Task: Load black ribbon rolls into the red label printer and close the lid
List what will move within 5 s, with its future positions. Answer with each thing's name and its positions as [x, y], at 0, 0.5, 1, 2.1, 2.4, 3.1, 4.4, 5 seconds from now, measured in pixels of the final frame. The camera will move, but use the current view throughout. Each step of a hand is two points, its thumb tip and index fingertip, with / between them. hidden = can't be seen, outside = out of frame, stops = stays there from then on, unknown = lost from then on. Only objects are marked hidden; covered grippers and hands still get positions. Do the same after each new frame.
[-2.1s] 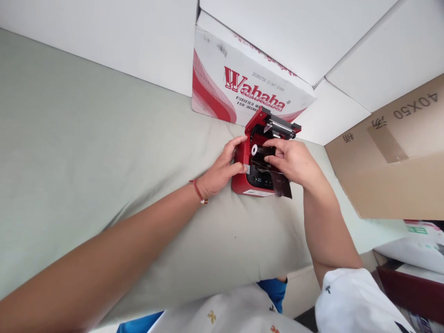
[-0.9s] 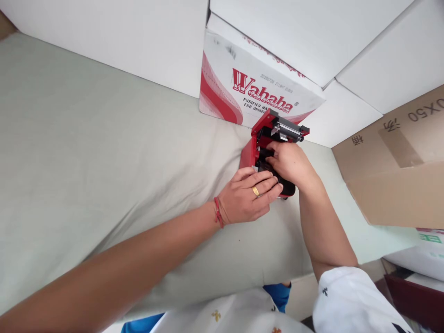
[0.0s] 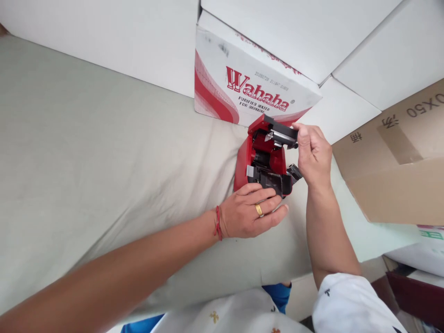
black ribbon roll: [261, 161] [261, 161] [261, 161] [261, 161] [261, 161] [284, 157] [301, 212] [301, 212]
black ribbon roll: [294, 173] [294, 173] [294, 173] [294, 173] hidden hidden [300, 180] [264, 156]
left hand: [279, 211]/[284, 213] [277, 211]/[282, 214] [268, 201]/[285, 194] [249, 172]/[246, 133] [249, 171]/[248, 140] [250, 171]/[250, 140] [250, 170]/[250, 141] [249, 170]/[253, 147]
right hand: [299, 129]/[286, 126] [287, 170]/[273, 168] [284, 167]/[272, 172] [281, 199]/[274, 193] [286, 159]/[280, 172] [283, 165]/[282, 155] [301, 188]/[294, 172] [264, 158]/[259, 147]

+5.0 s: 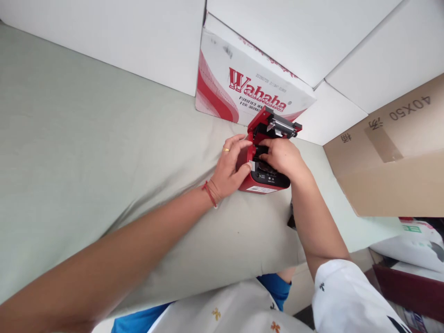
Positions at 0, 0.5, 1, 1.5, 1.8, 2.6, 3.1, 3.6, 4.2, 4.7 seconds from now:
black ribbon roll: [292, 218] [292, 218] [292, 218] [292, 218] [292, 218] [292, 218] [292, 218] [292, 218] [302, 192] [320, 187]
black ribbon roll: [262, 154] [262, 157] [262, 157] [262, 157] [262, 157] [262, 157] [265, 159] [299, 160] [278, 201] [278, 201]
left hand: [250, 166]/[253, 144] [261, 192]/[273, 187] [259, 186]/[270, 187] [256, 186]/[271, 184] [245, 163]/[245, 143] [250, 167]/[247, 137] [249, 167]/[248, 141] stops
right hand: [262, 155]/[258, 145] [300, 117]/[287, 117] [285, 148]/[269, 152] [278, 160]/[265, 164] [281, 177]/[268, 176] [280, 195]/[271, 190] [264, 160]/[255, 154] [298, 166]/[297, 158] [301, 192]/[300, 187] [323, 200]/[316, 187]

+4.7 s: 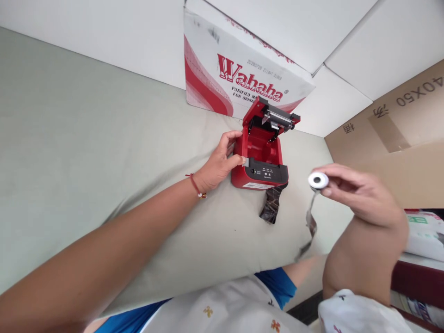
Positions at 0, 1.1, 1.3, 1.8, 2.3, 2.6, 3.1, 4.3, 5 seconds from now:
black ribbon roll: [319, 181] [258, 151] [258, 151] hidden hidden hidden hidden [277, 148] [298, 191]
left hand: [245, 161]/[242, 136] [256, 185]/[268, 181] [253, 182]/[267, 179] [253, 181]/[267, 174] [242, 155]/[257, 142] [245, 161]/[253, 149] [246, 159]/[239, 119] [248, 162]/[245, 128] [243, 161]/[246, 127]
right hand: [322, 195]/[315, 182] [266, 137]/[260, 140] [290, 104]/[283, 99] [280, 160]/[267, 155] [279, 163]/[264, 157] [281, 169]/[266, 165] [279, 183]/[266, 179] [274, 157]/[275, 150] [302, 182]/[303, 176]

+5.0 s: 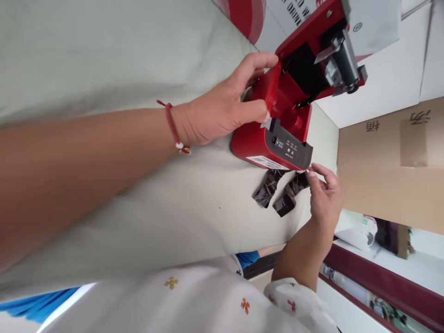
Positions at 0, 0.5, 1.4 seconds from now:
black ribbon roll: [300, 180] [284, 201] [284, 201]
black ribbon roll: [272, 179] [270, 177] [307, 92]
right hand: [309, 171]/[309, 165] [282, 169]/[283, 170] [291, 117]/[285, 98]

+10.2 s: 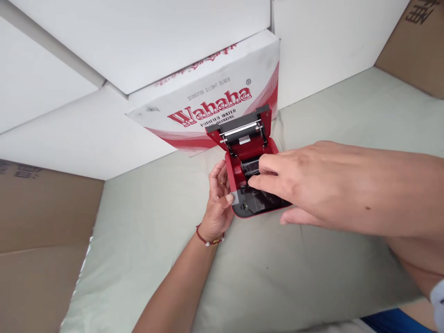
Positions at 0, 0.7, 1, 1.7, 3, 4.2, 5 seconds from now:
black ribbon roll: [253, 168] [252, 168] [253, 166] [252, 169] [354, 170] [381, 259] [381, 259]
black ribbon roll: hidden [325, 193] [325, 193] [325, 193] [325, 193] [254, 166] [252, 167]
left hand: [234, 196]/[223, 161] [233, 196]/[224, 162] [232, 196]/[224, 162] [233, 195]/[225, 162] [232, 195]/[219, 159] [239, 222]/[221, 183] [262, 214]/[269, 205]
right hand: [273, 206]/[262, 194] [265, 163]/[261, 171] [276, 218]/[264, 197] [262, 188]/[272, 192] [409, 171]/[366, 157] [259, 169]/[251, 163] [249, 126]/[245, 120]

